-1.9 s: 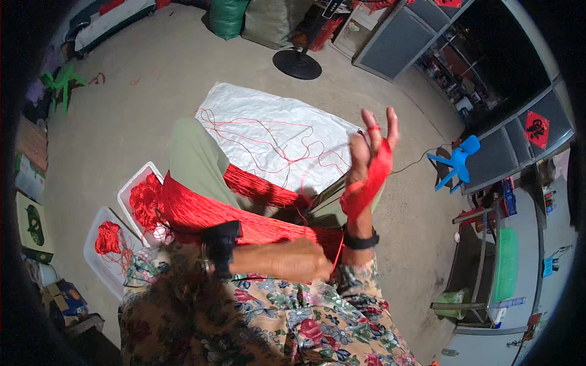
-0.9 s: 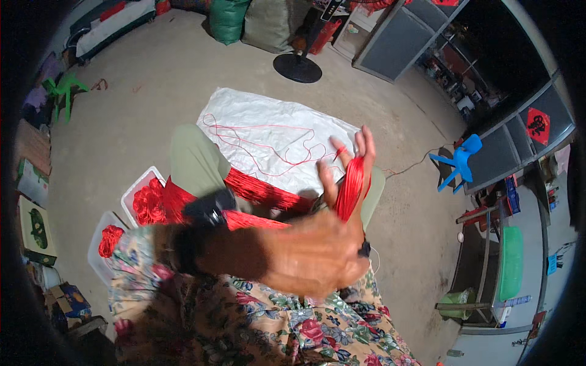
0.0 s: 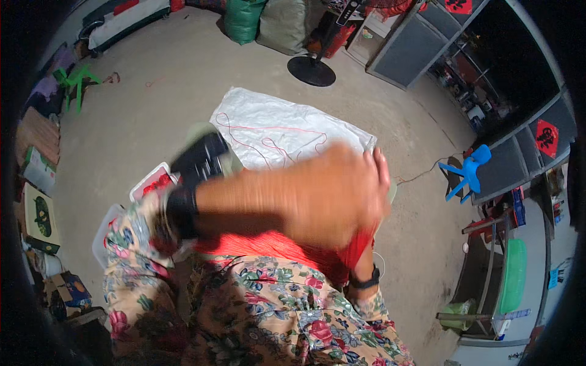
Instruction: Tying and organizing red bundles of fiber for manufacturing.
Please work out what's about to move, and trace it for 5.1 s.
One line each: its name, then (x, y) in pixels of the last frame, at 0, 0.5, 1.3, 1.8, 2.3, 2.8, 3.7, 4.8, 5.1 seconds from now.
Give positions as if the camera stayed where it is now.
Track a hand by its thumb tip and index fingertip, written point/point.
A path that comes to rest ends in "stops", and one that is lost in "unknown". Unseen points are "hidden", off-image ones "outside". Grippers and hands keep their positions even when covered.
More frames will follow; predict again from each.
small coil of red thread: (357, 245) (398, 205) (396, 240) (379, 199) (399, 228) (372, 243) (378, 251) (405, 260) (408, 249)
left hand: (354, 229)/(355, 219) (340, 262)/(339, 258) (344, 194)/(348, 195) (356, 248)/(356, 237) (345, 228)/(348, 225) (364, 165)/(360, 159) (377, 156)/(374, 154) (383, 159)/(380, 156) (358, 168)/(355, 170)
right hand: (335, 194)/(350, 165) (385, 159)/(392, 129) (390, 229)/(373, 183) (337, 185)/(351, 160) (418, 186)/(404, 151) (320, 230)/(336, 191) (318, 244)/(335, 199) (361, 254)/(367, 205) (391, 258)/(370, 202)

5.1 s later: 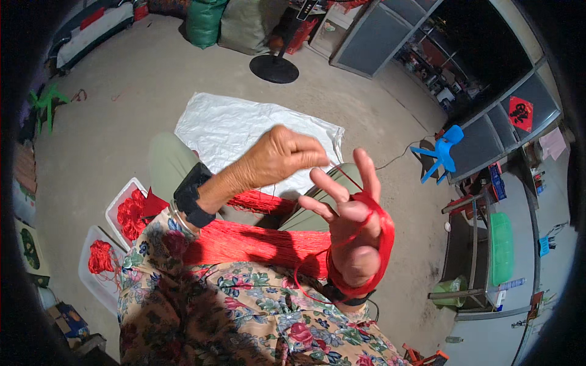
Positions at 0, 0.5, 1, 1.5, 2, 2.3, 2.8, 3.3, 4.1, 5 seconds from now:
small coil of red thread: (382, 242) (326, 177) (376, 210) (330, 222) (380, 220) (335, 176) (377, 243) (332, 186) (378, 187) (304, 133)
left hand: (321, 163)/(319, 165) (313, 258)/(310, 248) (308, 211)/(310, 209) (322, 163)/(321, 159) (315, 202)/(317, 200) (311, 289)/(308, 282) (342, 145)/(339, 144) (318, 258)/(308, 253) (320, 192)/(324, 194) (299, 134)/(292, 143)
right hand: (362, 256)/(333, 200) (291, 157)/(306, 133) (392, 171)/(362, 125) (277, 212)/(288, 175) (362, 193)/(342, 152) (307, 148)/(317, 132) (334, 250)/(334, 200) (303, 164)/(316, 144) (381, 146)/(358, 126) (279, 123)/(297, 98)

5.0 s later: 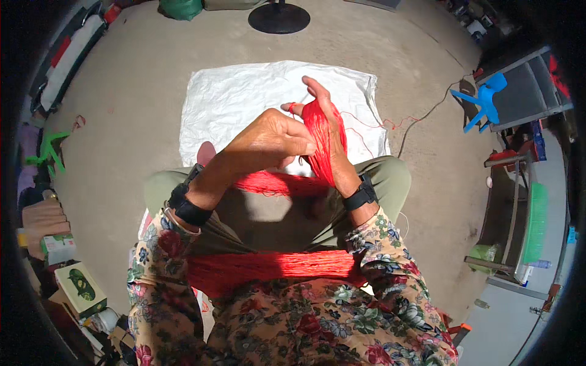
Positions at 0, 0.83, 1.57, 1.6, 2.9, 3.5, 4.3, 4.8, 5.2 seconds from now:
small coil of red thread: (322, 139) (318, 166) (312, 207) (313, 208) (318, 241) (314, 244) (310, 243) (314, 254) (317, 251)
left hand: (314, 151)/(307, 159) (282, 140)/(282, 139) (264, 175)/(265, 173) (263, 176)/(263, 174) (287, 234)/(308, 198) (288, 239)/(292, 225) (281, 235)/(288, 220) (292, 260)/(293, 243) (301, 251)/(297, 226)
right hand: (286, 124)/(305, 82) (270, 167)/(275, 119) (259, 217)/(256, 176) (260, 218)/(256, 182) (275, 243)/(264, 220) (263, 265)/(254, 251) (262, 272)/(254, 261) (272, 281)/(263, 276) (289, 256)/(280, 257)

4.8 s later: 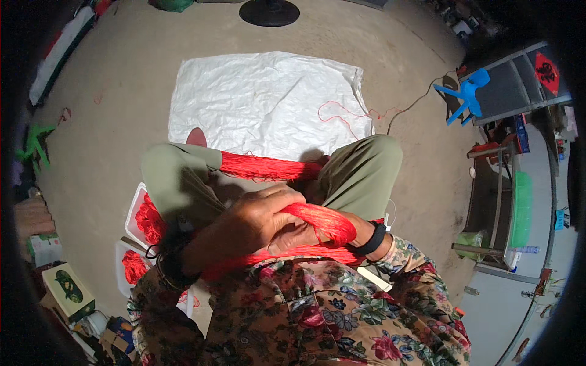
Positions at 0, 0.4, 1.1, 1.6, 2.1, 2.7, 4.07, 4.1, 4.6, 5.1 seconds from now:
small coil of red thread: (320, 221) (322, 220) (325, 229) (296, 201) (286, 216) (249, 224) (231, 322) (227, 319) (179, 270) (120, 169)
left hand: (298, 230)/(299, 210) (306, 220)/(301, 194) (316, 226)/(309, 203) (278, 198)/(291, 184) (280, 198)/(283, 190) (231, 177)/(230, 184) (161, 216)/(167, 213) (160, 214)/(166, 209) (130, 177)/(147, 171) (78, 78)/(103, 55)
right hand: (278, 252)/(267, 249) (293, 227)/(284, 229) (308, 225)/(290, 222) (326, 181)/(311, 176) (357, 160)/(337, 150) (366, 142)/(345, 127) (464, 272)/(439, 239) (461, 267)/(439, 233) (443, 200)/(433, 184) (340, 188)/(332, 193)

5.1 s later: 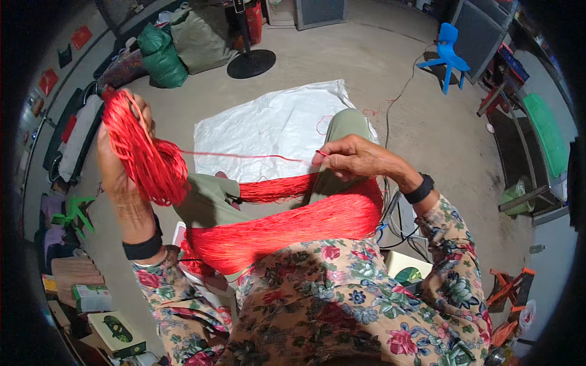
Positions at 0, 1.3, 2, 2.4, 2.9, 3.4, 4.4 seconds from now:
small coil of red thread: (145, 154) (214, 180) (223, 176) (216, 173) (208, 142) (257, 139) (265, 167)
left hand: (122, 107)/(132, 97) (196, 137)/(208, 145) (215, 134)/(221, 137) (207, 140)/(210, 133) (189, 128)/(200, 110) (243, 113)/(252, 100) (244, 163)/(250, 129)
right hand: (325, 165)/(323, 174) (231, 103)/(243, 124) (226, 63)/(251, 82) (251, 59)/(263, 84) (297, 161)/(285, 126) (242, 148)/(237, 73) (255, 168)/(253, 159)

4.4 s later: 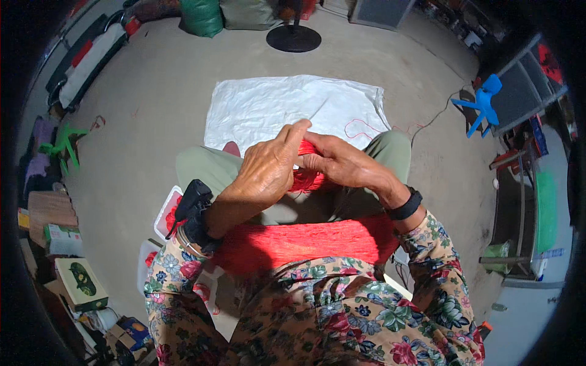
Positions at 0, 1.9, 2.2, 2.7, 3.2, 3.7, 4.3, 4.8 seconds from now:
small coil of red thread: (307, 167) (284, 207) (290, 217) (288, 205) (282, 208) (157, 217) (153, 178) (155, 167)
left hand: (287, 157)/(304, 127) (311, 224)/(319, 205) (319, 219)/(320, 214) (315, 196)/(307, 204) (300, 188)/(279, 205) (120, 179)/(140, 207) (133, 140)/(135, 167) (144, 131)/(141, 157)
right hand: (298, 165)/(294, 154) (292, 195)/(293, 184) (299, 193)/(287, 190) (302, 175)/(285, 172) (289, 187)/(273, 168) (293, 191)/(265, 156) (352, 207)/(354, 194) (365, 200)/(370, 196)

